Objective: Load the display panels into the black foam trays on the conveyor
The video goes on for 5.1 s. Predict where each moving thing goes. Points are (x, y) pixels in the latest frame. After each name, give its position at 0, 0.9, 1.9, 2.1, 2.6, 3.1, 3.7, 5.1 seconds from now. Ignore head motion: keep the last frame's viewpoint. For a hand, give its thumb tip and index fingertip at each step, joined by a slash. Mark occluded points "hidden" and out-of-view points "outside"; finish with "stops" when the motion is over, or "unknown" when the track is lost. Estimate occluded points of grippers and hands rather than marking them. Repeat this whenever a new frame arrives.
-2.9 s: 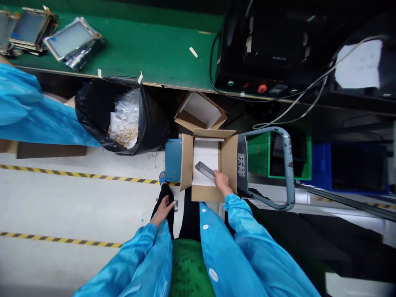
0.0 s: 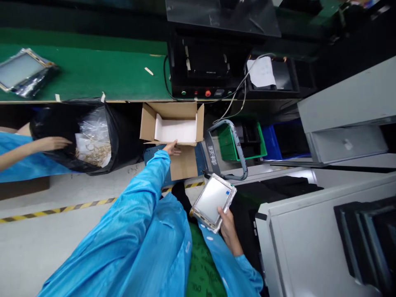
stack of framed touchscreen glass panels: (213, 200) (146, 207) outside outside outside outside hidden hidden
right hand: (219, 207)/(218, 200) (147, 212)/(151, 199) unknown

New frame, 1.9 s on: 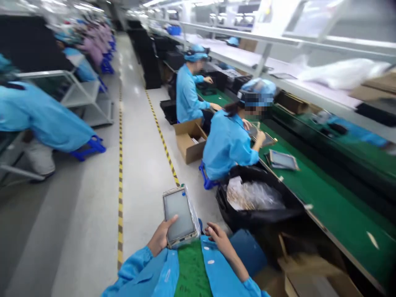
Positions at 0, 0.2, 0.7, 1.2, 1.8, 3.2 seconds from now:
stack of framed touchscreen glass panels: (179, 216) (175, 201) (146, 161) (136, 125) (129, 99) (152, 68)
left hand: (178, 217)/(180, 216) (173, 201)/(173, 200) (144, 160)/(147, 162) (131, 123)/(133, 126) (128, 97)/(128, 101) (151, 67)/(152, 70)

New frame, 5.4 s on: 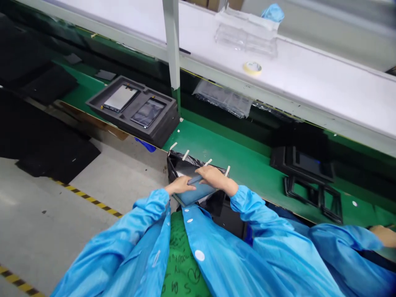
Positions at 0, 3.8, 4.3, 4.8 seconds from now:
stack of framed touchscreen glass panels: (197, 188) (210, 143) stops
silver-backed display panel: hidden (155, 88) (135, 77) (106, 62)
left hand: (196, 189)/(190, 185) (154, 92)/(156, 90) unknown

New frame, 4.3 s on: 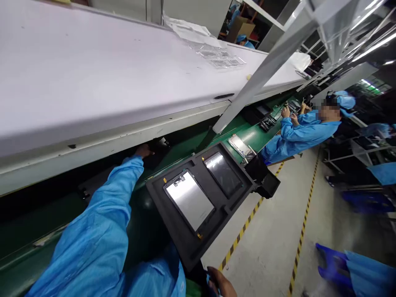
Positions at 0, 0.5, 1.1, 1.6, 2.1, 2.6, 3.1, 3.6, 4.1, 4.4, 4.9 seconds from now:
silver-backed display panel: (137, 170) (111, 206) (229, 173) (218, 171) (221, 172) (221, 172) (221, 172) hidden hidden hidden hidden
glossy dark film sheet: (94, 184) (94, 184) (94, 184) (94, 184) (136, 165) (132, 162) (171, 195) (224, 174) (219, 169) stops
glossy dark film sheet: outside outside outside outside outside outside outside outside outside outside (81, 186)

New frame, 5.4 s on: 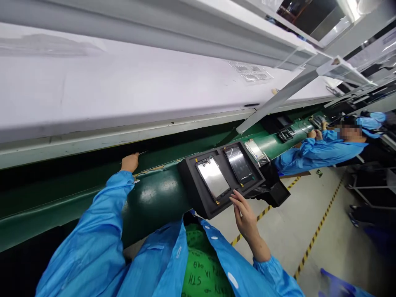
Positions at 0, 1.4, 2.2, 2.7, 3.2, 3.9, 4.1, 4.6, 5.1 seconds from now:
glossy dark film sheet: (135, 155) (229, 180) (226, 208) (239, 283) hidden hidden hidden hidden hidden
black foam tray: hidden hidden hidden hidden (212, 277) (239, 181) (241, 180) (239, 175) (240, 182)
left hand: (138, 160)/(139, 157) (212, 184)/(201, 174) outside outside (119, 294)/(87, 275) (198, 187)/(192, 181) (198, 189)/(192, 183) (203, 185)/(196, 177) (188, 223)/(188, 220)
right hand: (236, 206)/(229, 199) (218, 180)/(214, 171) (218, 200)/(213, 187) outside (248, 228)/(236, 205) (256, 168)/(251, 163) (254, 168)/(250, 163) (253, 162)/(249, 159) (245, 208)/(236, 192)

